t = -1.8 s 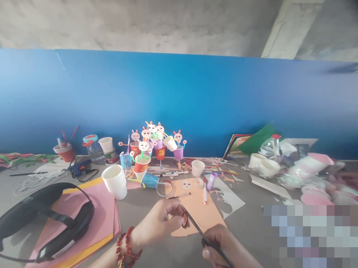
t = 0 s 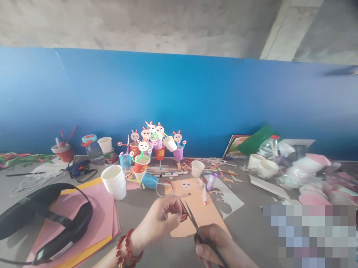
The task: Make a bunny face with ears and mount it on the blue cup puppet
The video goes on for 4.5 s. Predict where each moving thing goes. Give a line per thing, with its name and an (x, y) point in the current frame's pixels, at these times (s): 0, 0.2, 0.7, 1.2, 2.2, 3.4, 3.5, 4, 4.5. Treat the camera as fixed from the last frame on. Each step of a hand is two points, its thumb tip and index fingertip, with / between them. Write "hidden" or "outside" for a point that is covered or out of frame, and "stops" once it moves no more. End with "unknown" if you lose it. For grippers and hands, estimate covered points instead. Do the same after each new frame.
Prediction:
black-handled scissors: (199, 233) (200, 233) (200, 233) (200, 233) (202, 211) (201, 211) (200, 211) (199, 211) (197, 214)
red-outlined paper bunny ear: (184, 217) (185, 217) (184, 218) (184, 218) (187, 222) (187, 224) (186, 224) (187, 229) (184, 228)
left hand: (182, 218)/(178, 220) (183, 220)/(179, 220) (180, 220)/(180, 220) (179, 220)/(180, 220) (185, 220)/(185, 225) (185, 223)/(184, 228) (185, 222)/(184, 228) (182, 226)/(184, 231) (182, 222)/(184, 226)
right hand: (196, 249)/(203, 255) (195, 246)/(204, 254) (192, 246)/(206, 255) (192, 248)/(207, 253) (190, 222)/(194, 226) (190, 222)/(191, 224) (190, 222)/(189, 226) (190, 223)/(193, 225) (187, 226)/(191, 233)

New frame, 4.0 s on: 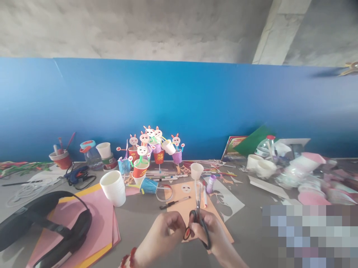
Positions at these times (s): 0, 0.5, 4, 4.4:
red-outlined paper bunny ear: (187, 233) (185, 233) (183, 222) (182, 222)
left hand: (182, 231)/(184, 236) (183, 226)/(184, 231) (184, 221)/(181, 229) (183, 222)/(180, 229)
right hand: (191, 227)/(193, 229) (187, 230)/(191, 237) unknown

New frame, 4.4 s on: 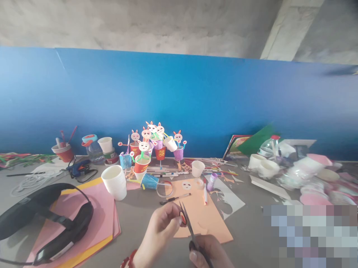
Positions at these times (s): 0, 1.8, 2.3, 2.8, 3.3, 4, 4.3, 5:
black-handled scissors: hidden hidden (185, 217) (175, 215) (177, 216) (193, 212) (199, 211) (190, 232)
red-outlined paper bunny ear: (183, 218) (177, 210) (167, 217) hidden hidden (173, 224) (173, 224) hidden
red-outlined paper bunny ear: hidden (174, 220) (174, 220) (174, 220) (176, 218) (179, 216) (183, 219) (182, 214)
left hand: (183, 218)/(181, 225) (177, 210)/(176, 217) (165, 216)/(166, 224) (164, 223)/(171, 225) (168, 218)/(174, 220) (172, 214)/(173, 222) (179, 218)/(179, 226) (179, 210)/(179, 223)

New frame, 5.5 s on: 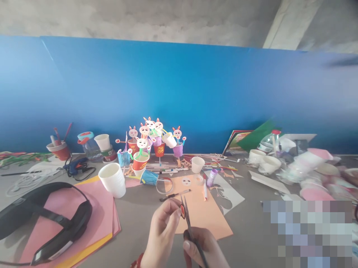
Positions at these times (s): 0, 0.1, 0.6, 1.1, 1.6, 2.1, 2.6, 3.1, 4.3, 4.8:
black-handled scissors: (190, 229) (190, 230) (189, 229) (189, 228) (190, 228) (189, 228) (189, 231) (189, 230) (198, 210) (196, 214)
red-outlined paper bunny ear: (183, 211) (182, 212) (182, 211) (182, 211) (182, 211) (183, 212) (182, 212) (182, 210) (187, 231) (184, 229)
left hand: (181, 208)/(181, 222) (181, 208)/(182, 221) (181, 208)/(181, 221) (180, 207)/(182, 220) (180, 207)/(181, 220) (179, 207)/(180, 221) (180, 208)/(181, 221) (180, 207)/(181, 219) (182, 228)/(185, 238) (180, 222)/(182, 230)
right hand: (184, 240)/(190, 258) (183, 239)/(191, 259) (183, 240)/(190, 255) (183, 239)/(191, 256) (184, 237)/(191, 254) (183, 238)/(190, 254) (184, 243)/(189, 257) (183, 239)/(187, 253) (190, 222)/(191, 226) (189, 229)/(192, 235)

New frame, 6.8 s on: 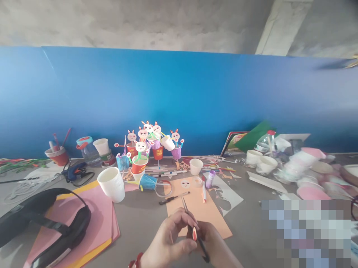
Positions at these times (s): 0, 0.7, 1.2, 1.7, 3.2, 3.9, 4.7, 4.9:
black-handled scissors: (193, 226) (203, 218) (219, 229) (228, 230) stops
red-outlined paper bunny ear: (172, 222) (172, 222) (170, 214) (162, 204) (176, 203) (175, 207) (176, 206) (176, 203)
red-outlined paper bunny ear: (195, 234) (180, 221) (173, 223) (173, 222) (181, 201) (179, 204) (181, 213) (181, 213)
left hand: (196, 243)/(198, 229) (179, 229)/(180, 220) (167, 219)/(171, 215) (161, 209)/(164, 203) (175, 207)/(178, 200) (174, 211)/(177, 206) (173, 216)/(175, 210) (172, 215)/(176, 208)
right hand: (189, 246)/(190, 245) (202, 227)/(209, 230) (228, 238)/(228, 236) (182, 223)/(173, 224) (182, 206)/(184, 202) (185, 210)/(180, 206) (187, 210)/(183, 210) (186, 210)/(180, 208)

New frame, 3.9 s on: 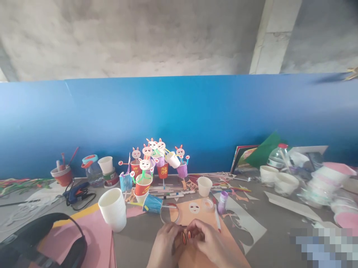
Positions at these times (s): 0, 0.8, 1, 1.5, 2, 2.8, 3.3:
red-outlined paper bunny ear: (189, 234) (191, 248) (191, 248) (191, 248) (191, 246) (190, 241) (190, 242)
left hand: (182, 244)/(186, 237) (182, 252)/(184, 242) (181, 249)/(185, 239) (181, 236)/(187, 234) (181, 238)/(182, 243) (180, 239)/(185, 246) (180, 240)/(185, 246)
right hand: (196, 243)/(190, 237) (198, 243)/(193, 243) (198, 243)/(190, 240) (197, 239)/(191, 239) (199, 247)/(192, 243) (195, 243)/(191, 247) (196, 244)/(192, 247)

